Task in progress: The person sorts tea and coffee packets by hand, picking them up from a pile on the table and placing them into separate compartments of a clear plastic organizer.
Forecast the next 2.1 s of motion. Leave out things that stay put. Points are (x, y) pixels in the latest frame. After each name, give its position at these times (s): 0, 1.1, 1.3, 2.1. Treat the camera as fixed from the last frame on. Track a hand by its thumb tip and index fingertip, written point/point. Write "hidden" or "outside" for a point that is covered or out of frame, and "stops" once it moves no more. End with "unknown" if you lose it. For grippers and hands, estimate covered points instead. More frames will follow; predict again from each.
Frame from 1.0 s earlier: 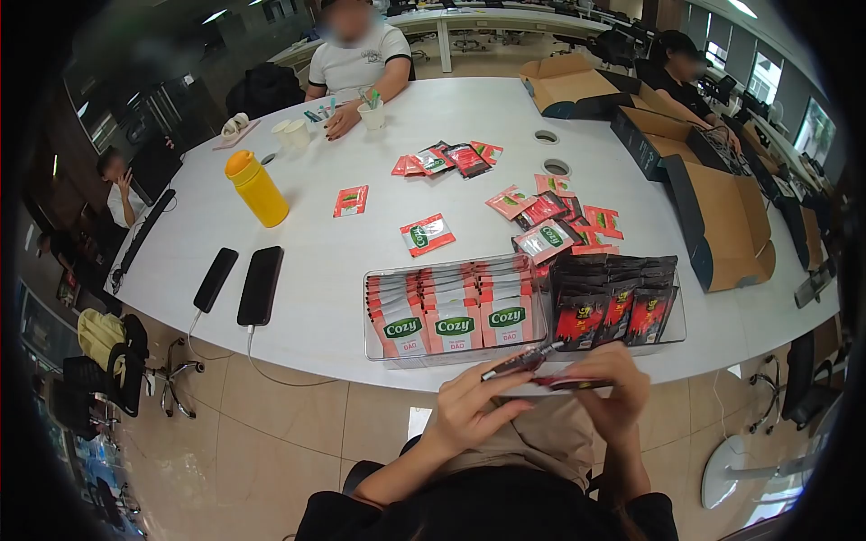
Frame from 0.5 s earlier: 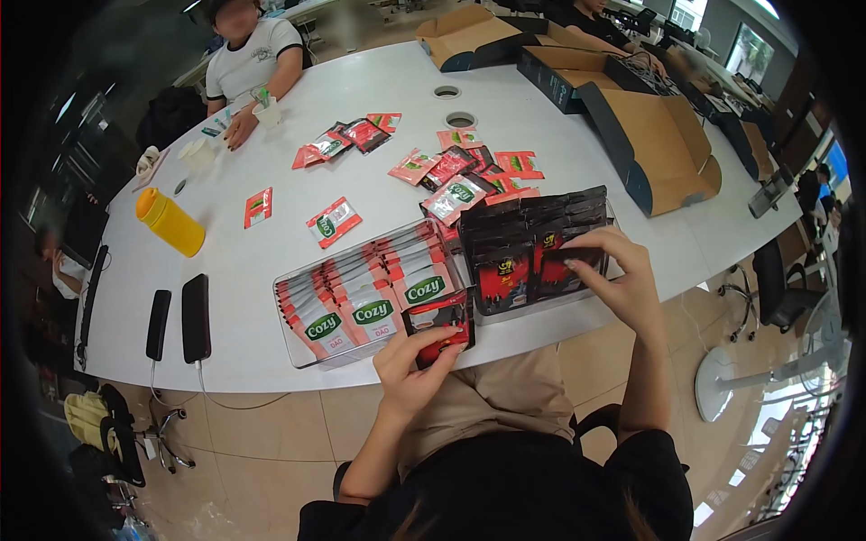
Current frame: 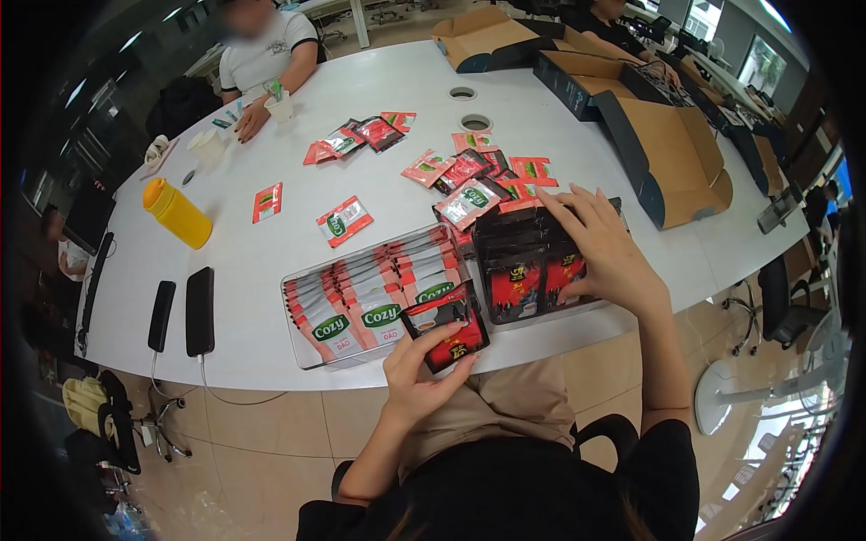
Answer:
black and red coffee packet: (445, 327) (441, 351) (492, 313) (611, 261)
left hand: (469, 352)/(451, 325) (465, 366)/(420, 350) (463, 361)/(409, 345) (458, 342)/(455, 327)
right hand: (571, 289)/(545, 194) (478, 355)/(483, 333) (541, 310)/(554, 285) (610, 277)/(592, 203)

